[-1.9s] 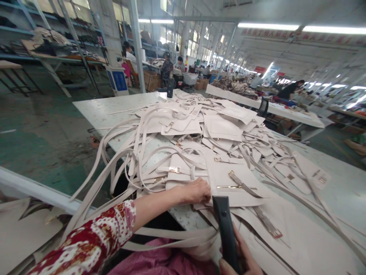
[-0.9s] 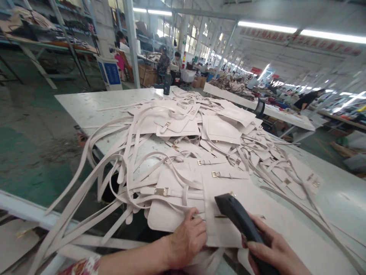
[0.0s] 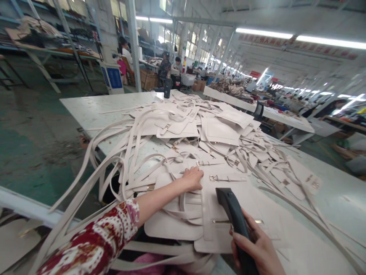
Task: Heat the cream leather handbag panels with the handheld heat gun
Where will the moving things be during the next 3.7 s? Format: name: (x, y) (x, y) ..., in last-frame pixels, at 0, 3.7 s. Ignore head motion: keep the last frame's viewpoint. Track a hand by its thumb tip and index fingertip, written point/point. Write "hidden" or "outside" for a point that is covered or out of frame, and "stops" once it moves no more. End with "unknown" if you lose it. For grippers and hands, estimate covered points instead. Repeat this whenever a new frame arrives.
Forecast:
black handheld heat gun: (236, 222) (290, 265)
cream leather handbag panel with straps: (210, 212) (224, 226)
left hand: (202, 187)/(204, 178) outside/(250, 256)
right hand: (235, 231)/(238, 208) outside/(289, 253)

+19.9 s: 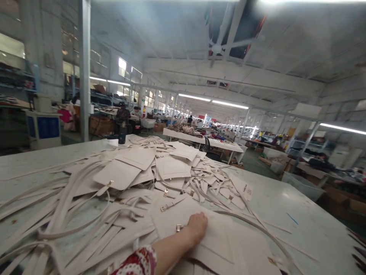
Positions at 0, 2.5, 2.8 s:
black handheld heat gun: hidden (247, 265) outside
cream leather handbag panel with straps: (197, 229) hidden outside

